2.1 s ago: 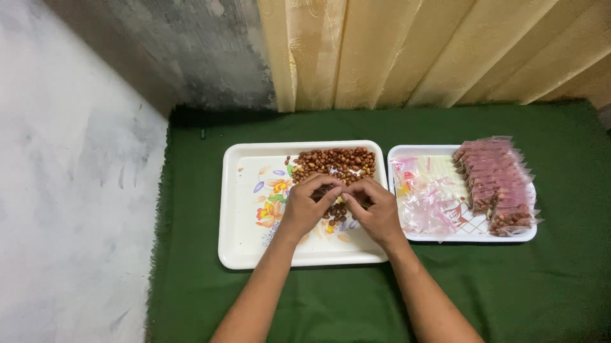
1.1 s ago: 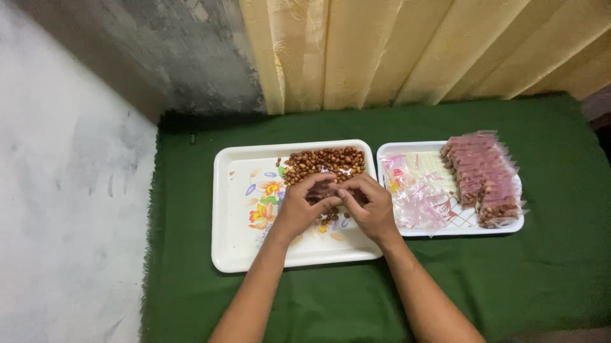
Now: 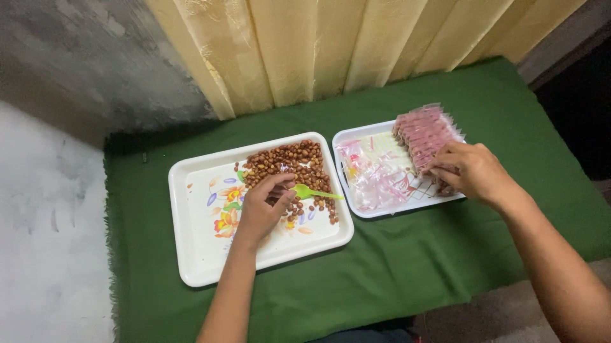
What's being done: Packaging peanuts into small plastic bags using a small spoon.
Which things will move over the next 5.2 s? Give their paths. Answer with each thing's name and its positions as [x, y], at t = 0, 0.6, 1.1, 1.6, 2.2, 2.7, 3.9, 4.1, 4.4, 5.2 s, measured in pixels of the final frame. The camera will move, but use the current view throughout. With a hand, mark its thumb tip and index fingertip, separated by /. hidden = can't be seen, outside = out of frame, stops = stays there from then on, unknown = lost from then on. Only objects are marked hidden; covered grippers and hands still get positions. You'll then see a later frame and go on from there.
right hand: [431, 172]/[428, 167] [435, 169]/[434, 169] [430, 173]/[428, 173] [408, 206]/[411, 190] [397, 202]/[402, 184] [398, 199]/[397, 181] [400, 199]/[408, 187] stops

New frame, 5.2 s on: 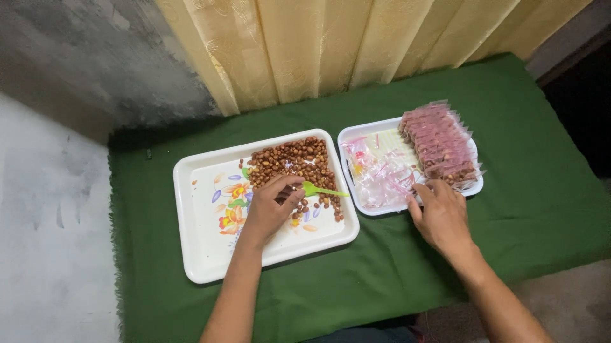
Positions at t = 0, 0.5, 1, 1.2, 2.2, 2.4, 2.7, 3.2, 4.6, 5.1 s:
left hand: [305, 191]/[304, 181] [304, 190]/[303, 180] [297, 185]/[296, 176] [298, 186]/[297, 176] [293, 182]/[294, 170] [283, 174]/[287, 170] [279, 175]/[284, 171] [284, 176]/[287, 175] [276, 171]/[282, 173] [295, 185]/[289, 166]
right hand: [408, 200]/[416, 189] [408, 200]/[416, 188] [376, 178]/[376, 153] [378, 175]/[375, 153] [300, 197]/[289, 174] [297, 186]/[291, 161] [295, 189]/[298, 158] [298, 190]/[299, 159] [298, 192]/[298, 170] [295, 194]/[295, 173]

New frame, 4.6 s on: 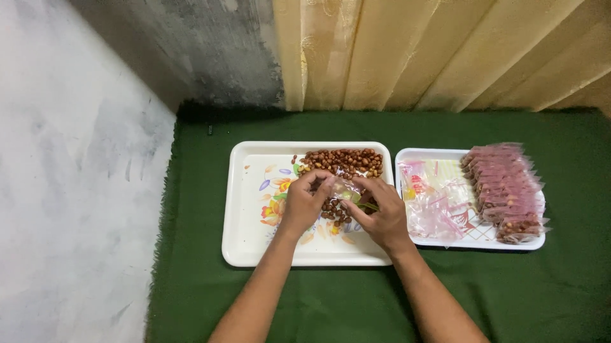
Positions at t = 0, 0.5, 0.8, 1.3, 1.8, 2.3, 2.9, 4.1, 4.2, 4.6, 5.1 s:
left hand: [333, 177]/[336, 180] [350, 195]/[347, 174] [343, 187]/[343, 178] [347, 191]/[346, 182] [345, 190]/[344, 173] [354, 203]/[353, 175] [354, 205]/[356, 180] [352, 197]/[351, 179] [357, 204]/[354, 179] [354, 199]/[353, 177] [360, 208]/[360, 178]
right hand: [346, 202]/[353, 180] [344, 204]/[350, 183] [346, 202]/[359, 181] [343, 203]/[349, 197] [365, 188]/[361, 187] [357, 194]/[352, 190] [356, 195]/[350, 194] [354, 196]/[348, 198] [358, 193]/[350, 195] [362, 191]/[358, 192] [360, 194]/[355, 193]

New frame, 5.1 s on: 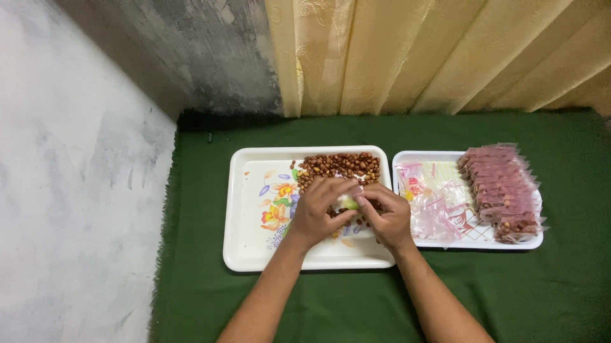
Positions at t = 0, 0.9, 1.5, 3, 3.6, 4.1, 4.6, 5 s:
small clear plastic zip bag: [347, 196] [344, 197] [335, 192] [325, 180] [320, 176] stops
small green plastic spoon: [352, 204] [352, 204] [352, 204] [355, 201] [355, 195] [356, 196] [359, 197] [365, 191]
left hand: [358, 210]/[357, 180] [353, 207]/[353, 185] [346, 196]/[340, 174] [339, 186]/[328, 164] [337, 181]/[324, 158] stops
right hand: [358, 196]/[353, 195] [354, 199]/[350, 198] [359, 195]/[356, 192] [355, 206]/[356, 201] [352, 206]/[356, 198] [354, 209]/[358, 201] [351, 210]/[355, 202] [353, 202]/[358, 195]

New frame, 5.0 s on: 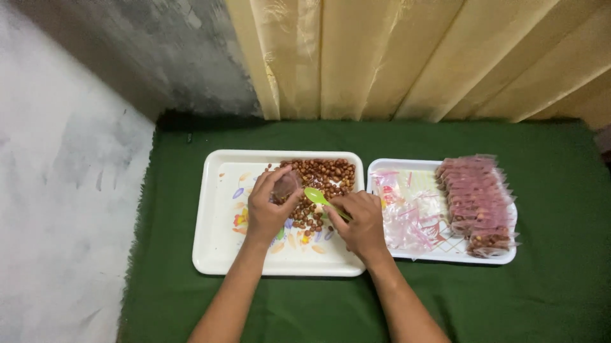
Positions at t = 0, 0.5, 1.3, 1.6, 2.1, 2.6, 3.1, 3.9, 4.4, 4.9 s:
left hand: [302, 189]/[291, 167] [305, 192]/[293, 170] [304, 193]/[295, 171] [305, 194]/[296, 171] [305, 194]/[296, 171] [305, 193]/[295, 171] [311, 192]/[306, 170] [306, 191]/[300, 170] stops

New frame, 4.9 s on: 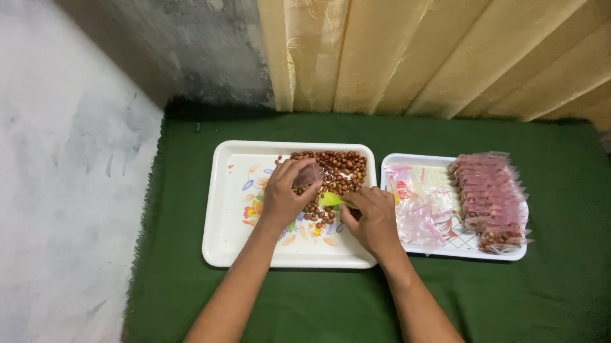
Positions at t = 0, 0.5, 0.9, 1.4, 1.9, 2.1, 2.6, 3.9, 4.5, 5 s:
small clear plastic zip bag: [307, 175] [311, 179] [306, 176] [316, 189] [308, 181] [298, 177] [312, 185] [309, 181] [314, 187] [314, 187]
small green plastic spoon: [339, 201] [331, 199] [335, 197] [348, 190] [354, 183] [358, 191] [370, 187] [372, 189] [349, 189] [361, 187]
left hand: [320, 183]/[314, 162] [323, 187]/[319, 166] [318, 181]/[313, 161] [330, 197]/[329, 175] [323, 191]/[316, 168] [313, 182]/[305, 162] [323, 196]/[321, 173] [322, 190]/[315, 168] [326, 198]/[323, 172] [326, 198]/[324, 173]
right hand: [341, 205]/[343, 200] [335, 205]/[337, 201] [338, 203]/[339, 197] [351, 197]/[352, 190] [358, 190]/[360, 185] [363, 196]/[365, 191] [374, 193]/[375, 191] [379, 195]/[376, 191] [354, 194]/[353, 189] [367, 195]/[367, 189]

